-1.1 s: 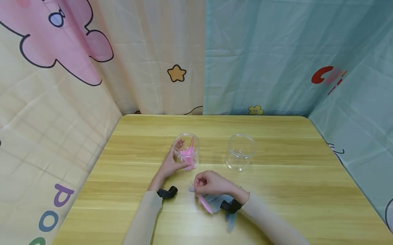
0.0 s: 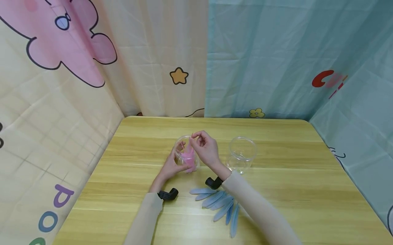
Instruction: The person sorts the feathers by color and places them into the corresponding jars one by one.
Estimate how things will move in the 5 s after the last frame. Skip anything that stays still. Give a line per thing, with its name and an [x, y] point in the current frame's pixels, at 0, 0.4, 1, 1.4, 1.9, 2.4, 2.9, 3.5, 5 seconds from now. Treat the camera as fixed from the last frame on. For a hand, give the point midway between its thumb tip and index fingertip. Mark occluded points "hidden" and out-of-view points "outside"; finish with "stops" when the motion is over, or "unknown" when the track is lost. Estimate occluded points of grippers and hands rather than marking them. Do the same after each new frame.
left hand: [185, 153] [185, 154] [185, 154] [186, 154] [186, 154] [186, 154] [182, 151] [214, 167] [219, 191]
right hand: [190, 139] [197, 139] [245, 132] [248, 147] [245, 154] [241, 154] stops

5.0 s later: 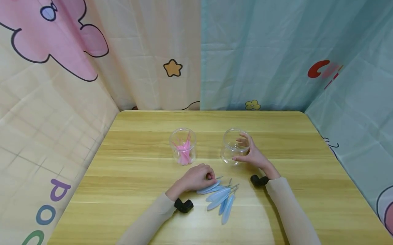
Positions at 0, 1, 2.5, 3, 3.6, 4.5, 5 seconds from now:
light blue feather: [209, 189] [210, 187] [226, 153] [235, 135] [228, 152] stops
left hand: [214, 183] [216, 185] [232, 139] [235, 125] [226, 144] [228, 192] [229, 190]

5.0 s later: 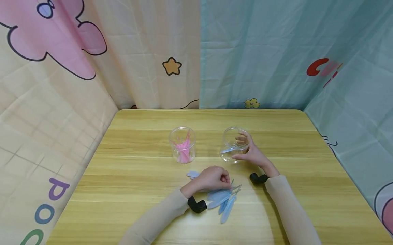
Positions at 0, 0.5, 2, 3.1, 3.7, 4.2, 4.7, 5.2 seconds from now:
light blue feather: [216, 193] [224, 171] [230, 151] [230, 151] [230, 151] hidden hidden hidden
light blue feather: [203, 178] [203, 178] [203, 178] hidden [203, 188] [220, 184] [227, 164] [235, 132]
pale lavender-blue feather: hidden hidden hidden hidden [208, 193] [215, 201] [211, 200] [211, 200]
left hand: [229, 189] [235, 159] [226, 145] [221, 184] [222, 176] [224, 167] [223, 143] [221, 118]

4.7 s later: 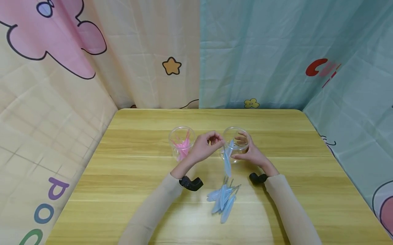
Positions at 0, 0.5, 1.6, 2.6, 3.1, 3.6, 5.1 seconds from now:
light blue feather: [227, 163] [235, 132] [231, 148] hidden hidden hidden hidden
light blue feather: [223, 196] [223, 196] [223, 196] [207, 188] [203, 186] [226, 149] hidden
left hand: [223, 142] [221, 117] [226, 178] [217, 181] [219, 173] [226, 133] [224, 178]

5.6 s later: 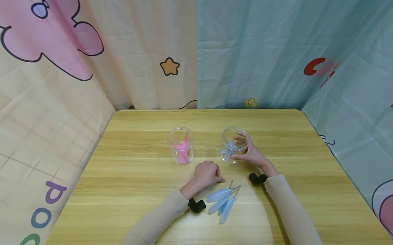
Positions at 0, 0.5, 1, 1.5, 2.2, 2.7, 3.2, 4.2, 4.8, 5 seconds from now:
pale lavender-blue feather: [210, 187] [210, 182] [209, 178] [230, 139] [227, 151] hidden hidden hidden hidden hidden
light blue feather: hidden hidden hidden hidden hidden hidden hidden hidden [213, 175] [218, 165]
light blue feather: [218, 205] [218, 205] [218, 205] [218, 205] [218, 205] hidden hidden [213, 199] stops
light blue feather: [227, 210] [227, 210] [227, 210] [227, 210] [227, 210] [227, 210] [227, 210] [219, 200] stops
left hand: [221, 181] [219, 182] [227, 158] [227, 115] [225, 128] [235, 165] [235, 192] [231, 188] [231, 167] [232, 151]

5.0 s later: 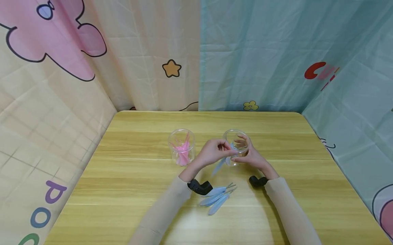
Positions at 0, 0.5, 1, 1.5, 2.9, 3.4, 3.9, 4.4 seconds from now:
light blue feather: [219, 167] [233, 136] [231, 152] hidden hidden hidden hidden hidden
light blue feather: [214, 192] [214, 192] [214, 192] [214, 192] [218, 179] [231, 132] [231, 152] hidden
left hand: [233, 153] [232, 120] [222, 133] [230, 181] [234, 164] [227, 113] [227, 125] [229, 162]

